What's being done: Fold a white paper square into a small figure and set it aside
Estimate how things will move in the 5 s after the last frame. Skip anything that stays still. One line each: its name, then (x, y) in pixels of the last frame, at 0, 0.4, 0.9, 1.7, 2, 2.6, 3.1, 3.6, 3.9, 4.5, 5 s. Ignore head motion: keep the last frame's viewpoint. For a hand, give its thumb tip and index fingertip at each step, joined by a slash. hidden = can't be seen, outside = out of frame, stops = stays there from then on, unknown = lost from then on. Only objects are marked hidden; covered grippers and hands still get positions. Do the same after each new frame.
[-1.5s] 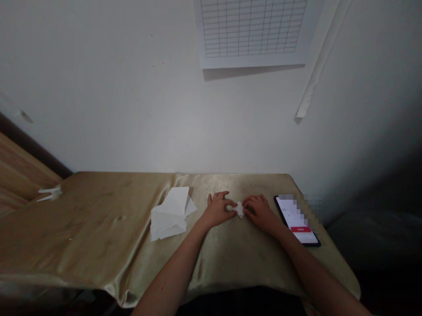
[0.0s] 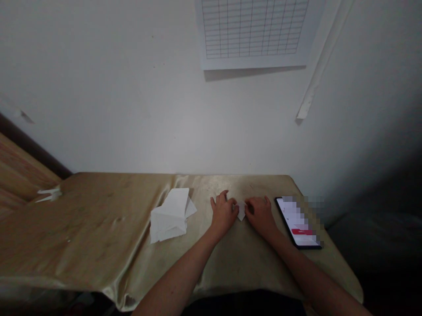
left hand: (237, 208)/(237, 204) (239, 208)/(237, 206) (240, 209)/(237, 207) (239, 209)/(239, 203) (238, 209)/(239, 202) (237, 209)/(238, 204) (238, 209)/(238, 203) (237, 209)/(238, 203) (237, 210)/(238, 204) (239, 215)/(239, 204) (243, 222)/(238, 205)

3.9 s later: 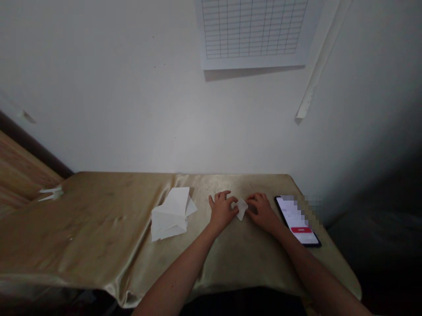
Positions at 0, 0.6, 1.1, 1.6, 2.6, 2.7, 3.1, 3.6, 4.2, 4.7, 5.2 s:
left hand: (237, 209)/(238, 203) (239, 214)/(239, 203) (243, 221)/(238, 204) (242, 220)/(238, 205) (236, 200)/(238, 199) (237, 201)/(238, 199) unknown

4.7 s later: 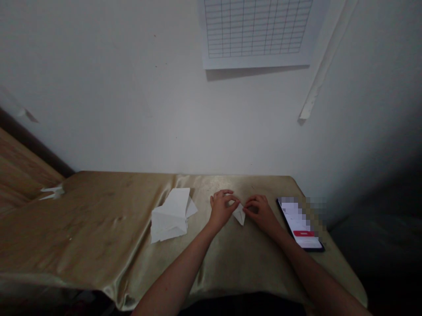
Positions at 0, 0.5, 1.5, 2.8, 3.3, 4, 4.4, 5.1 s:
left hand: (238, 202)/(238, 202) (239, 202)/(240, 201) (237, 209)/(239, 206) (237, 209)/(235, 210) (237, 210)/(234, 206) (236, 209)/(234, 207) (236, 206)/(235, 207) (236, 200)/(236, 200)
right hand: (245, 209)/(245, 210) (247, 207)/(247, 209) (249, 205)/(249, 206) (244, 211)/(243, 211) (240, 213)/(244, 212) (244, 220)/(243, 213) stops

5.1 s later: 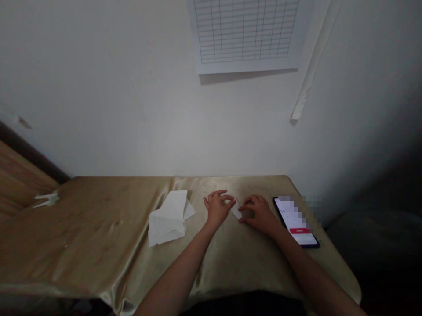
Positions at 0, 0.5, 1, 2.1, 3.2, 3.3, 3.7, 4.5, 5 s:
left hand: (233, 201)/(233, 201) (234, 200)/(233, 200) (232, 200)/(232, 201) (238, 213)/(242, 207) (237, 213)/(239, 202) (237, 213)/(239, 202) unknown

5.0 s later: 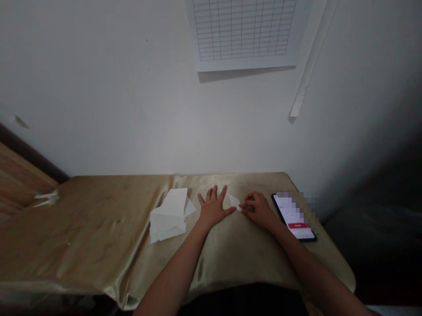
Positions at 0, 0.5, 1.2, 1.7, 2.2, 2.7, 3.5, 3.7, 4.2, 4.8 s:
left hand: (235, 208)/(227, 187) (236, 211)/(240, 200) (238, 210)/(236, 196) (236, 205)/(230, 189) (235, 208)/(238, 195) (237, 209)/(239, 197) (235, 203)/(230, 190) (233, 202)/(230, 189) (231, 204)/(232, 197) (230, 200)/(231, 198)

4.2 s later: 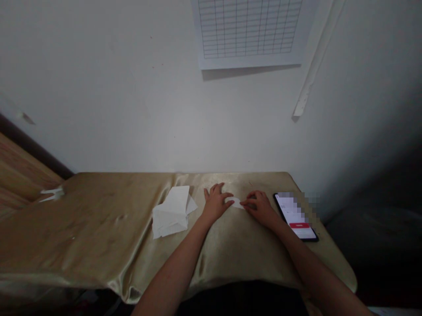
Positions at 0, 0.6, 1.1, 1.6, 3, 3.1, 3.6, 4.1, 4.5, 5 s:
left hand: (233, 202)/(233, 196) (232, 199)/(232, 197) (233, 201)/(233, 197) (239, 206)/(238, 198) (239, 209)/(239, 205) (239, 211)/(239, 205) (238, 211)/(239, 205) (236, 210)/(234, 207) (234, 215)/(234, 208) (234, 216)/(234, 208)
right hand: (245, 207)/(242, 204) (246, 205)/(245, 204) (247, 207)/(245, 207) (254, 206)/(240, 200) (246, 208)/(240, 206) (246, 208)/(241, 206) (245, 209)/(242, 209) (246, 209)/(239, 211) (243, 215)/(239, 212) (243, 214)/(240, 216)

